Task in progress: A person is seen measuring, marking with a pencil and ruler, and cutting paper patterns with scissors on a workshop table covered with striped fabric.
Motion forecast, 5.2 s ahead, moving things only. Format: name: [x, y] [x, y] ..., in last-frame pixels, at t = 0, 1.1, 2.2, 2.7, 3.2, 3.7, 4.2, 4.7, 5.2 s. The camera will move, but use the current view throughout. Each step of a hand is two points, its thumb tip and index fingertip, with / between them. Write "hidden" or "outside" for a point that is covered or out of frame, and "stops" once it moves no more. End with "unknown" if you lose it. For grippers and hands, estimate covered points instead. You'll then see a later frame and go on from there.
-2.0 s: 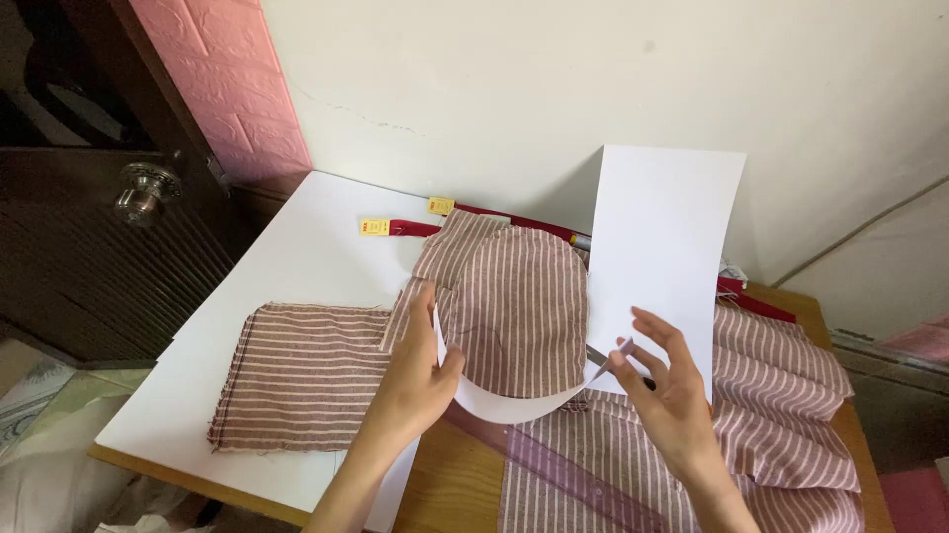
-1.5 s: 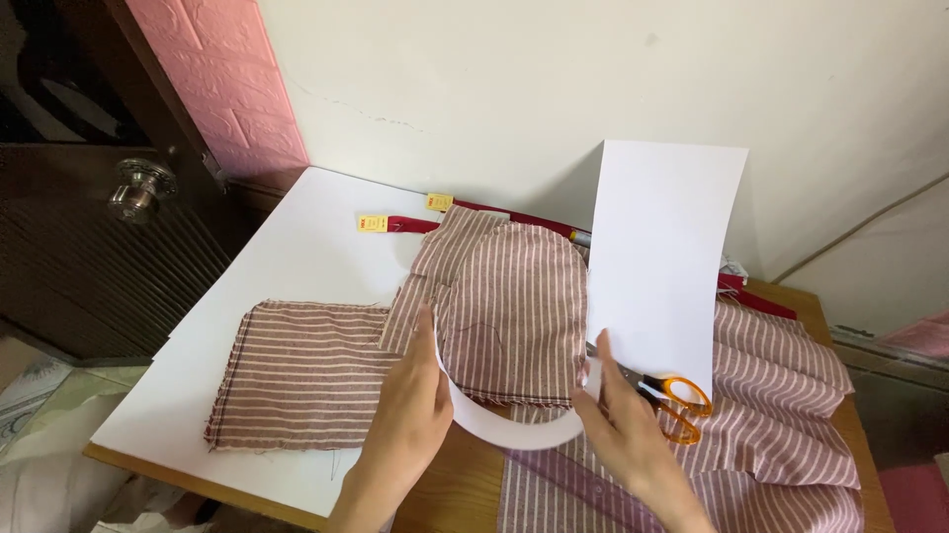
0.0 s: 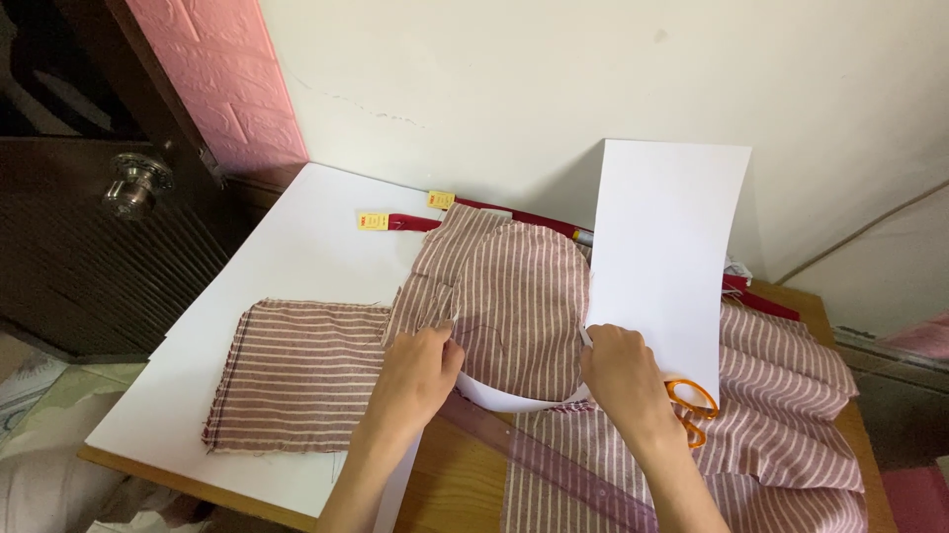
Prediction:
white paper pattern strip: [516, 403] [558, 364] [525, 212] [527, 211] [529, 223] [528, 218] [526, 225] [518, 212] [530, 228]
striped fabric piece with rounded end: [517, 312] [517, 312] [517, 312] [517, 312] [517, 312] [517, 312] [517, 312] [516, 307] [526, 280]
left hand: [459, 347]/[455, 360] [417, 317]/[430, 310] [454, 284]/[451, 302] [454, 288]/[456, 274] [451, 296]/[454, 274] [447, 302]/[450, 261] [463, 306]/[453, 320] [460, 285]/[457, 296] [489, 317]/[458, 223]
right hand: [593, 354]/[591, 343] [656, 339]/[629, 297] [593, 294]/[600, 281] [593, 283]/[596, 271] [586, 293]/[593, 273] [587, 293]/[591, 264] [584, 300]/[587, 286] [577, 294]/[583, 270] [597, 281]/[611, 257]

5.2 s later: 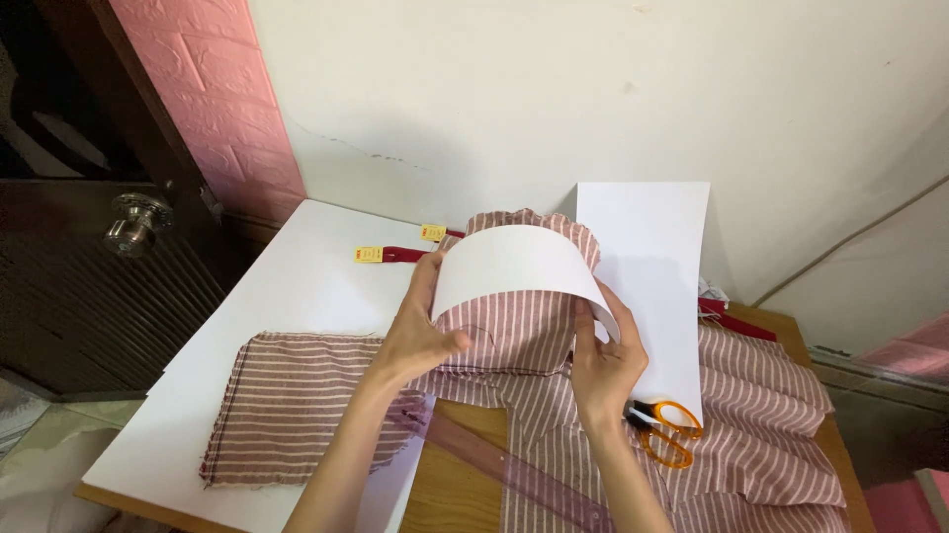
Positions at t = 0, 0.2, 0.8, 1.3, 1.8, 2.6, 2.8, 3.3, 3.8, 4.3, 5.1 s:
white paper pattern strip: [519, 259] [515, 249] [517, 233] [520, 229] [520, 246] [547, 241] [539, 240] [532, 212] [541, 224] [524, 211] [516, 208]
striped fabric piece with rounded end: [516, 308] [513, 303] [510, 300] [509, 297] [509, 302] [503, 300] [501, 299] [476, 275] [480, 282] [430, 290] [390, 326]
striped fabric piece with rounded end: [307, 407] [307, 407] [307, 407] [307, 407] [307, 407] [307, 407] [307, 407] [353, 404] [517, 385] [479, 312] [467, 339]
translucent purple ruler: [529, 480] [529, 480] [529, 480] [529, 480] [529, 480] [529, 480] [529, 480] [547, 460] stops
left hand: [483, 343]/[452, 256] [469, 272]/[458, 225] [497, 278]/[470, 240] [489, 263]/[488, 220] [488, 296]/[485, 232] [482, 298]/[481, 226] [478, 292]/[476, 222] [464, 252]/[469, 188] [469, 260]/[476, 197] [460, 261]/[473, 198] [469, 271]/[472, 207]
right hand: [582, 307]/[594, 285] [573, 312]/[591, 275] [608, 303]/[593, 276] [602, 308]/[589, 280] [593, 325]/[592, 283] [459, 411]/[452, 408] [409, 449]/[408, 452] [420, 418]/[400, 409] [580, 334]/[519, 308] [516, 244]/[505, 253] [497, 283]/[490, 267]

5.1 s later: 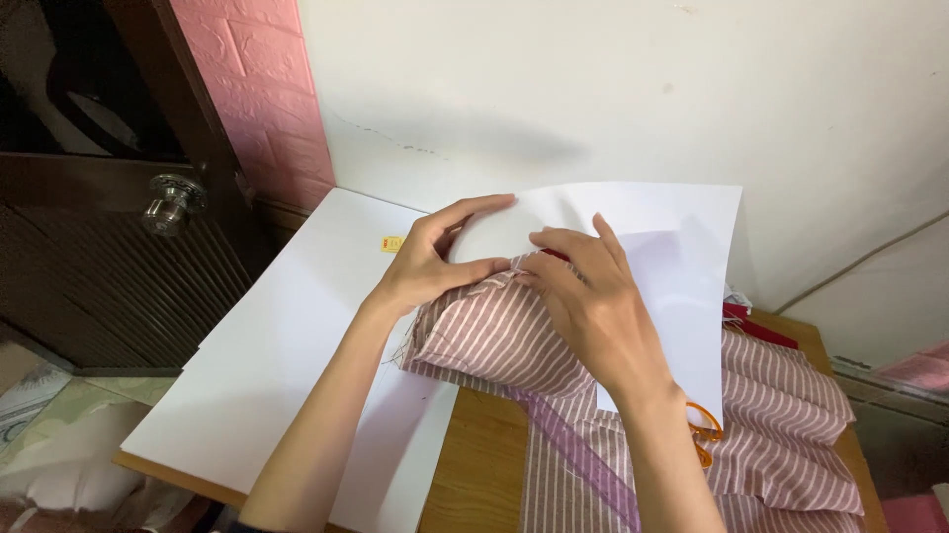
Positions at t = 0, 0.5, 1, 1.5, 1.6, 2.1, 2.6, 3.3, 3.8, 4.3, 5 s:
white paper pattern strip: [556, 206] [483, 184] [399, 267] [364, 278] [364, 278] [364, 278] hidden hidden hidden hidden hidden
striped fabric piece with rounded end: [427, 317] [439, 315] [465, 338] [469, 348] [472, 346] [465, 420] [351, 376] [353, 364] stops
striped fabric piece with rounded end: [500, 333] [501, 354] [514, 376] [526, 389] [526, 382] [494, 302] [374, 261] [365, 288] stops
orange-handled scissors: [695, 425] [695, 425] [695, 425] [695, 425] [695, 425] [695, 425] [695, 425] [676, 415] [731, 439] [836, 383] [835, 454]
rectangular white paper sheet: [670, 298] [670, 298] [670, 298] [670, 298] [670, 298] [670, 298] [670, 298] [670, 298] [670, 298] [772, 307] [727, 367]
translucent purple ruler: [572, 449] [572, 449] [572, 449] [572, 449] [572, 449] [572, 449] [572, 449] [613, 465] [608, 474] [554, 430] [554, 430]
left hand: [506, 266]/[510, 203] [471, 240]/[462, 185] [363, 305]/[375, 296] [399, 351]/[397, 304] [429, 404]/[450, 335] [421, 331]/[395, 282] [321, 277]/[298, 260] [515, 397]/[518, 365] [554, 393]/[542, 376] [629, 362]/[588, 369] [619, 419]/[610, 416]
right hand: [533, 279]/[529, 263] [523, 308]/[527, 293] [568, 348]/[544, 335] [566, 365]/[551, 348] [577, 353]/[558, 338] [653, 318]/[634, 228] [447, 327]/[443, 311] [673, 436]/[673, 416] [739, 476]/[720, 435] [784, 403]/[792, 393] [818, 509]/[791, 449]

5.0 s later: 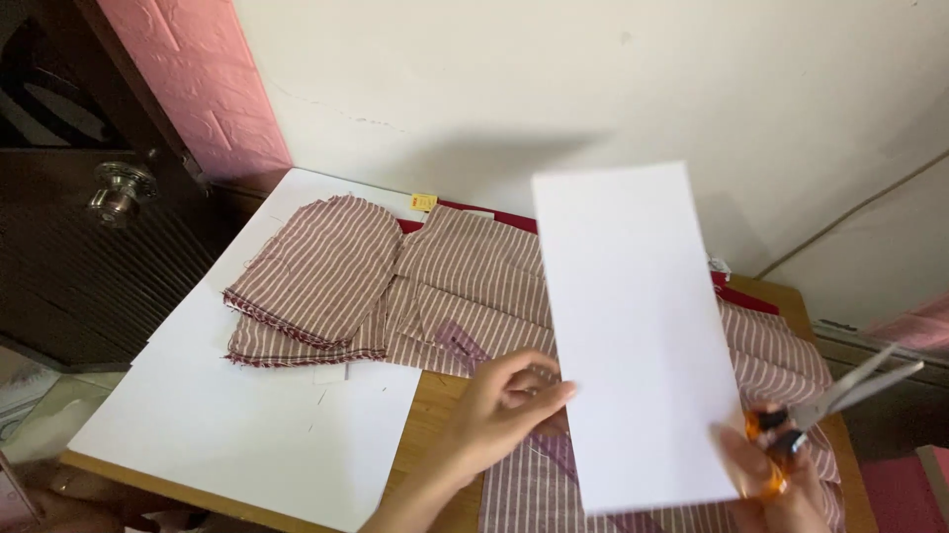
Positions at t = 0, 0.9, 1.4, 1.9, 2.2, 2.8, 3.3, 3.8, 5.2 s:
white paper pattern strip: hidden hidden hidden hidden hidden [315, 288] [314, 291] [400, 177] [454, 271]
striped fabric piece with rounded end: [308, 346] [330, 340] [314, 342] [334, 295] [302, 392] [196, 466] [165, 482] [343, 498] [362, 460]
striped fabric piece with rounded end: [320, 269] [327, 269] [320, 259] [243, 221] [267, 284] [161, 344] [132, 353] [374, 385] [389, 362]
orange-handled scissors: [802, 419] [720, 491] [774, 486] [665, 398] [562, 381] [553, 377] stops
rectangular white paper sheet: [635, 333] [570, 400] [615, 382] [613, 358] stops
left hand: [574, 393]/[568, 391] [291, 267]/[255, 259] [269, 243]/[259, 231] [189, 256]/[179, 247] [196, 304]/[195, 298] [78, 381]/[85, 355] [35, 385]/[86, 376] [316, 392]/[307, 336] [391, 312]/[391, 288]
right hand: [788, 475]/[764, 415] [683, 502]/[683, 494] [689, 496]/[712, 480] [667, 431]/[677, 423] [602, 410]/[581, 359] [330, 350]/[335, 330] [291, 339]/[359, 295] [444, 220]/[438, 210] [493, 368]/[482, 377]

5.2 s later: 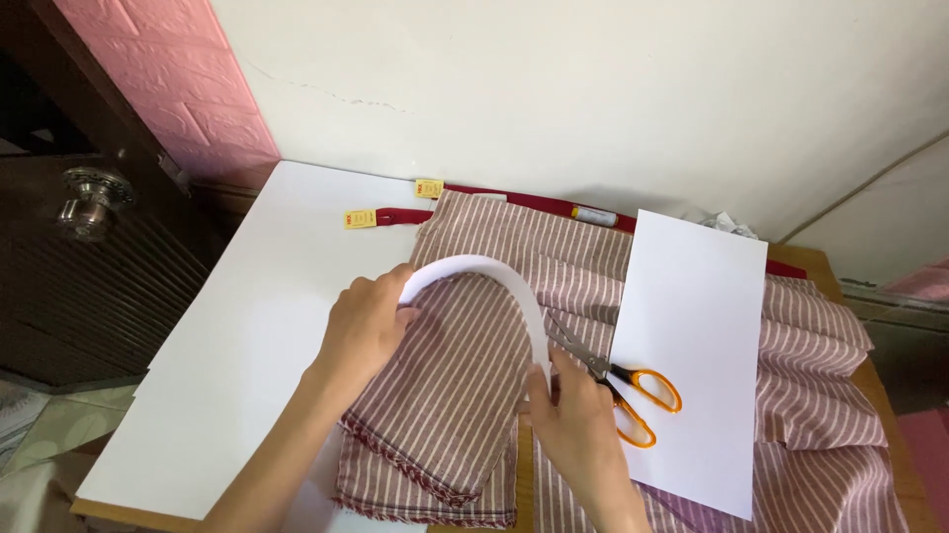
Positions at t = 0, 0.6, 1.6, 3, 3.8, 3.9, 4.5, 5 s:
white paper pattern strip: [482, 265] [448, 248] [452, 251] [454, 264] [452, 250] stops
left hand: [412, 313]/[410, 287] [350, 323]/[353, 279] [370, 308]/[379, 267] [359, 337]/[367, 273] [364, 329]/[363, 272] [362, 335]/[363, 271] [368, 338]/[377, 284] [370, 335]/[371, 311]
right hand: [535, 368]/[522, 377] [520, 328]/[522, 306] [507, 341]/[511, 309] [532, 361]/[540, 312] [505, 367]/[518, 310] [504, 366]/[522, 306] [503, 367]/[520, 321] [502, 362]/[517, 320]

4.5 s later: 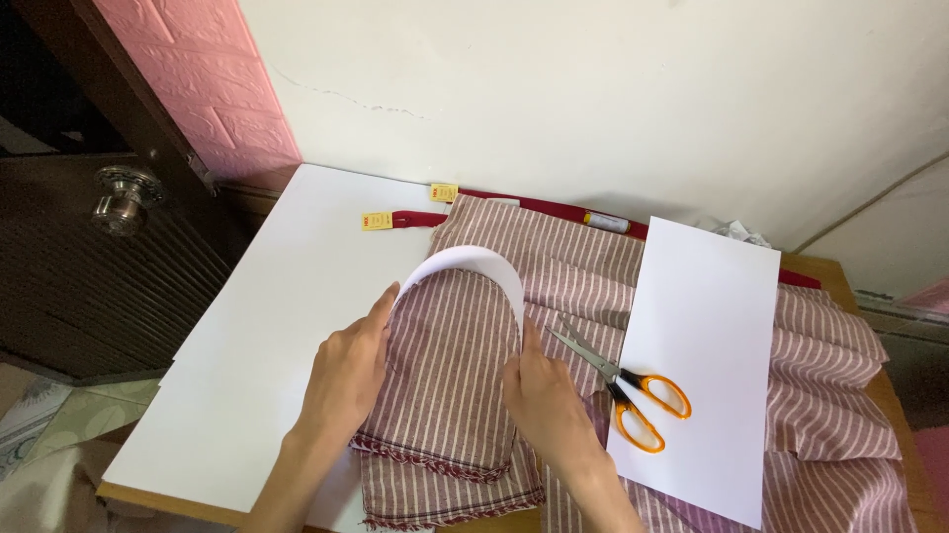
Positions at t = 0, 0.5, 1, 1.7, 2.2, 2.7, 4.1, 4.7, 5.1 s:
left hand: [382, 336]/[391, 283] [383, 333]/[385, 309] [383, 333]/[385, 308] [383, 333]/[384, 309] [386, 333]/[384, 307] [385, 333]/[382, 312] stops

